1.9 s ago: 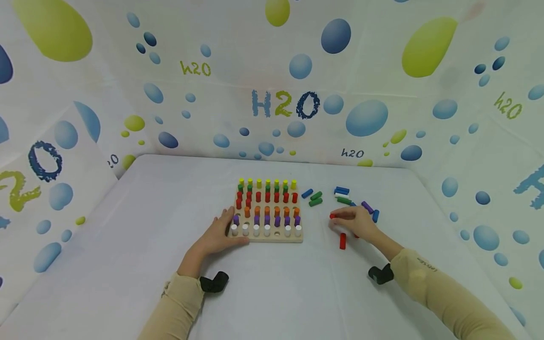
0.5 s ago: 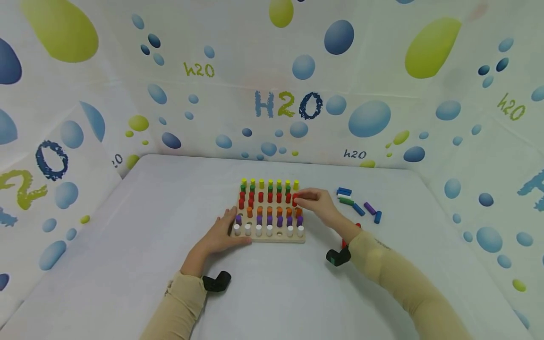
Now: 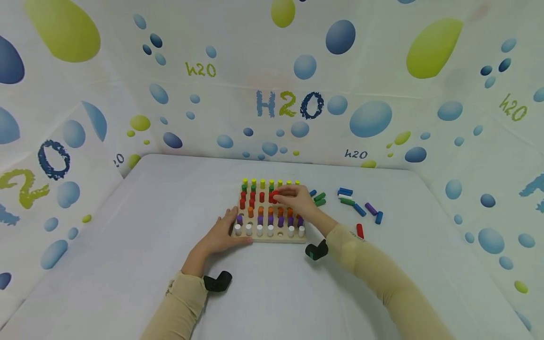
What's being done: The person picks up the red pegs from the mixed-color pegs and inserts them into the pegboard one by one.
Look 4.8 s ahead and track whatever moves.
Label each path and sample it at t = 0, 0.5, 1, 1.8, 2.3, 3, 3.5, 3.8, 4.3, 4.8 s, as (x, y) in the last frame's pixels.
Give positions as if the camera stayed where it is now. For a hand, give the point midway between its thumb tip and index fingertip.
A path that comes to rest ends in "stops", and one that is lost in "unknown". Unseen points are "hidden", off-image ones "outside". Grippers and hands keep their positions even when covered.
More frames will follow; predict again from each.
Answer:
red wooden peg: (275, 196) (263, 200) stops
right hand: (269, 194) (256, 195) (255, 199) (255, 203) (264, 198) (296, 199) (320, 207) (329, 214) (333, 230) (338, 243)

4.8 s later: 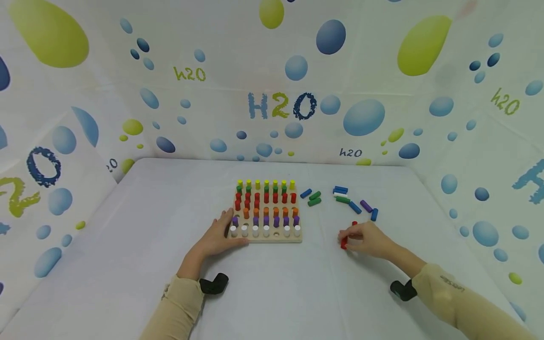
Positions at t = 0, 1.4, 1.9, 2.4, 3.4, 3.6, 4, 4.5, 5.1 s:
red wooden peg: (344, 242) (333, 223) (315, 218) (295, 205) (270, 199) (268, 200) (266, 202) stops
right hand: (334, 242) (324, 224) (307, 216) (288, 204) (264, 196) (261, 196) (259, 198) stops

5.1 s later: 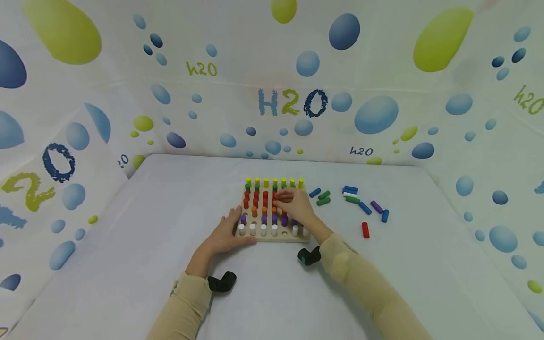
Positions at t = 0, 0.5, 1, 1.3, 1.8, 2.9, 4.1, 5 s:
red wooden peg: (366, 230) (366, 230) (366, 230) (366, 230) (366, 230) (365, 228) (357, 216) (323, 203)
right hand: (268, 199) (281, 199) (310, 207) (329, 212) (359, 224) (360, 236) (350, 215) (319, 201)

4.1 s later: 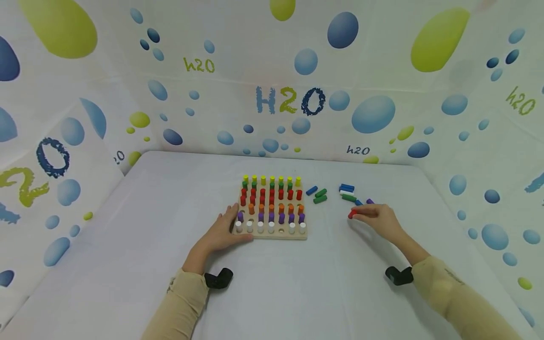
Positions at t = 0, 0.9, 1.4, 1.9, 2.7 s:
red wooden peg: (353, 213) (320, 200) (302, 198) (286, 199) (280, 199)
right hand: (346, 213) (315, 198) (298, 195) (282, 195) (276, 199)

